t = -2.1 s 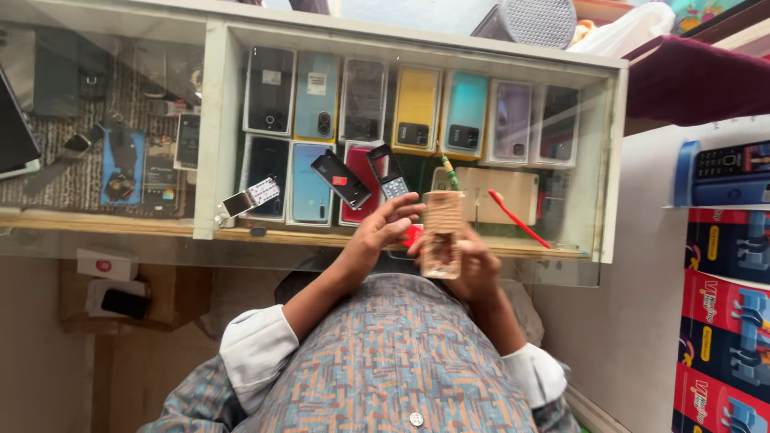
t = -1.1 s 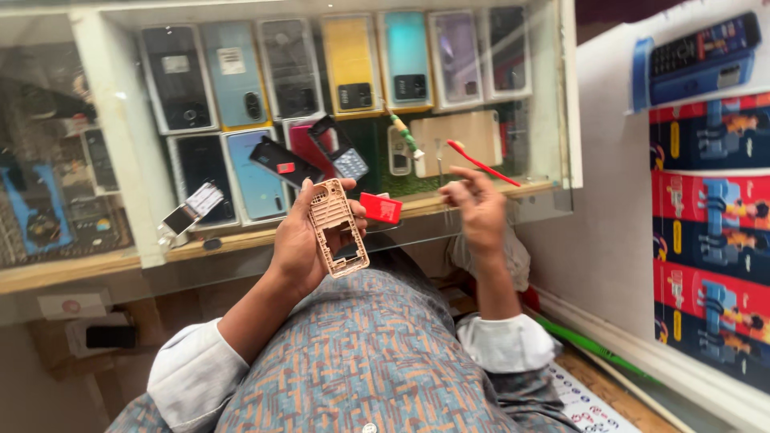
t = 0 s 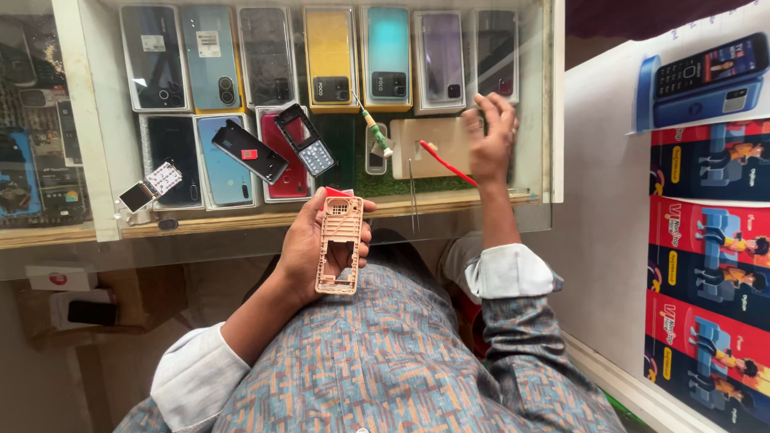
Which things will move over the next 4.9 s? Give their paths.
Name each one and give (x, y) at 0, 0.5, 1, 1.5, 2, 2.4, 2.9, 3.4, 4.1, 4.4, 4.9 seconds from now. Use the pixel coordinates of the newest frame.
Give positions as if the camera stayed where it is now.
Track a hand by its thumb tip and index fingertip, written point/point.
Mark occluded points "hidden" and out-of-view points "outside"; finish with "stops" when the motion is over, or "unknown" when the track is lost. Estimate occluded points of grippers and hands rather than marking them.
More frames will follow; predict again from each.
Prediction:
rose-gold phone housing frame: (339, 245) (338, 237) (339, 233) (345, 235) (354, 246) (372, 210) (415, 217) (505, 142) (535, 136) (516, 147) (550, 166)
left hand: (317, 186)/(372, 205) (317, 180)/(369, 196) (308, 173)/(368, 193) (316, 177)/(382, 197) (331, 181)/(397, 228) (329, 178)/(392, 176) (379, 186)/(426, 175) (311, 184)/(365, 179) (323, 190)/(370, 191) (322, 187)/(369, 188) (374, 144)/(427, 158)
right hand: (466, 110)/(478, 97) (518, 102)/(481, 96) (419, 136)/(434, 113) (502, 142)/(468, 136) (505, 164)/(500, 174) (416, 219)/(397, 223) (448, 231)/(422, 237) (494, 168)/(503, 157) (525, 158)/(531, 155) (513, 168)/(518, 164) (557, 189)/(547, 187)

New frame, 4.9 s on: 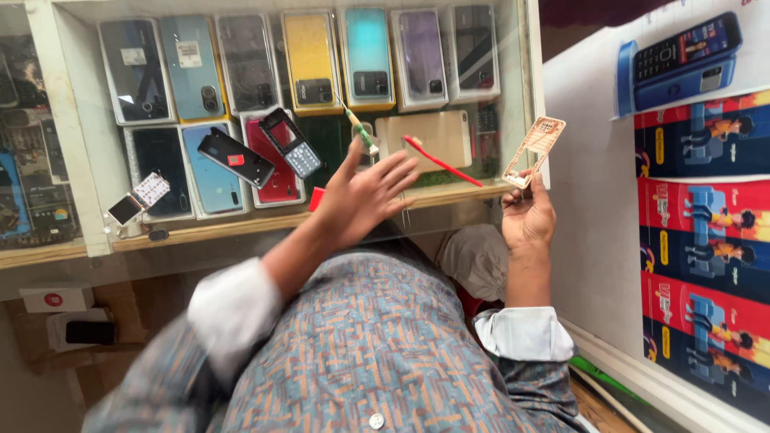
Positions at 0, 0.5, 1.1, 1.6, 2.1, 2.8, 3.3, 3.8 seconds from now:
rose-gold phone housing frame: (533, 153) (524, 173) (503, 154) (502, 158) (515, 157) (509, 135) (510, 135) (448, 19)
left hand: (356, 139)/(410, 151) (418, 71)/(462, 114) (361, 85)/(422, 120) (390, 93)/(443, 129) (406, 92)/(454, 129) (378, 69)/(434, 109) (387, 75)/(436, 115) (290, 160)/(363, 163)
right hand: (541, 174)/(531, 173) (529, 191)/(523, 184) (514, 166)/(501, 167) (516, 177)/(505, 176) (527, 177)/(518, 175) (518, 152)/(510, 153) (505, 148)/(503, 149) (449, 60)/(452, 56)

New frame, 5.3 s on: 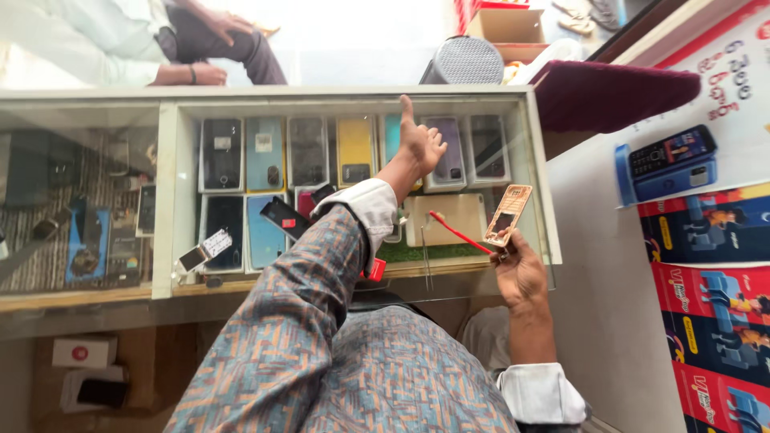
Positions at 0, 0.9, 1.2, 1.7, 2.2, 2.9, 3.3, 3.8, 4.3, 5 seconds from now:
rose-gold phone housing frame: (508, 216) (431, 195) (408, 199) (386, 191) (300, 182) (299, 186) (290, 179) (197, 126) (191, 116) (234, 128)
left hand: (396, 80)/(427, 123) (392, 310)/(389, 252) (377, 312)/(365, 248) (270, 168)/(243, 114) (228, 169)/(201, 118) (175, 162)/(119, 106) (206, 181)/(171, 129) (53, 241)/(36, 215) (50, 287)/(36, 271) (70, 138)/(169, 146)
right hand: (518, 229)/(510, 228) (445, 209)/(432, 205) (421, 210)/(410, 208) (396, 210)/(388, 208) (307, 198)/(302, 195) (305, 203)/(301, 201) (296, 199)/(294, 197) (211, 142)/(214, 143) (201, 134)/(205, 132) (245, 138)/(245, 142)

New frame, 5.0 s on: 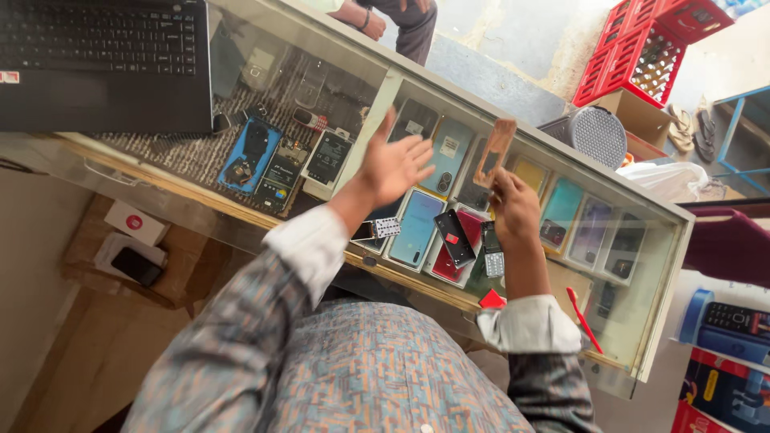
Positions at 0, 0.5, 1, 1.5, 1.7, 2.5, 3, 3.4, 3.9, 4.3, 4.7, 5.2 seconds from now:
rose-gold phone housing frame: (494, 153) (511, 259) (512, 251) (535, 259) (533, 258) (532, 255) (517, 248) (506, 232) (480, 208) (482, 179) (474, 154) (463, 141)
left hand: (385, 105)/(425, 136) (455, 258)/(456, 260) (477, 291)/(467, 304) (493, 336)/(488, 319) (495, 337)/(489, 316) (489, 350)/(478, 338) (453, 334)/(453, 325) (380, 331)/(358, 315) (369, 337)/(343, 321) (361, 337)/(335, 322) (357, 336)/(333, 319) (355, 331)/(330, 315)
right hand: (502, 169)/(494, 168) (518, 279)/(508, 271) (520, 271)/(508, 261) (539, 280)/(531, 268) (538, 280)/(530, 268) (538, 270)/(526, 265) (531, 264)/(522, 258) (523, 248)/(508, 232) (487, 219)/(486, 199) (478, 198)/(492, 165) (476, 179)/(488, 146) (459, 166)/(472, 146)

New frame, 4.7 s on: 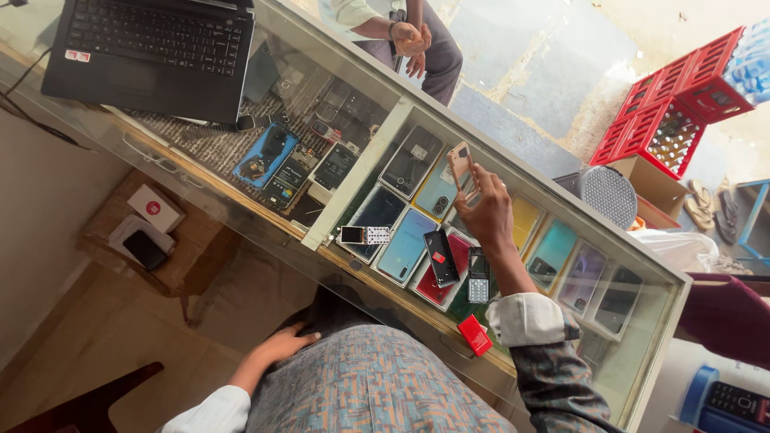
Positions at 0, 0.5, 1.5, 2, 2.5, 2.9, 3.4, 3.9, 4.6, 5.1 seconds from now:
rose-gold phone housing frame: (463, 173) (452, 158) (433, 156) (446, 141) (432, 151) (432, 158) (449, 166) (474, 170) (498, 314) (500, 334)
right hand: (462, 196)/(477, 167) (446, 180)/(460, 163) (436, 168)/(441, 170) (443, 160)/(447, 163) (437, 163)/(442, 164) (430, 172)/(437, 167) (439, 172)/(445, 177) (469, 185)/(474, 187) (519, 335)/(510, 330) (570, 349)/(593, 348)

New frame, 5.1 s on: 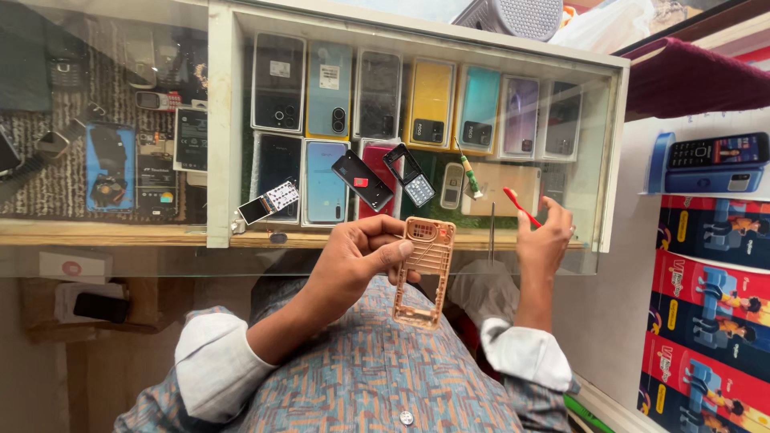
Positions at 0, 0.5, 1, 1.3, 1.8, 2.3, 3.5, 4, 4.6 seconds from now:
rose-gold phone housing frame: (423, 273) (423, 275) (435, 243) (430, 246) (428, 257) (420, 268) (405, 254) (571, 382) (553, 347)
red toothbrush: (531, 218) (558, 213) (470, 246) (463, 244) (457, 252) (448, 252) (541, 224) (545, 210) (545, 210)
left hand: (405, 245)/(416, 236) (424, 256)/(435, 239) (441, 244)/(446, 208) (436, 248)/(441, 211) (430, 257)/(436, 216) (417, 260)/(432, 226) (401, 227)/(427, 203) (580, 390)/(604, 310) (564, 352)/(555, 279)
right hand: (523, 211)/(544, 200) (565, 212)/(554, 211) (475, 244)/(485, 247) (466, 245)/(471, 253) (455, 254)/(466, 255) (448, 251)/(456, 262) (540, 232)/(550, 218) (586, 289)/(580, 292) (601, 327)/(576, 306)

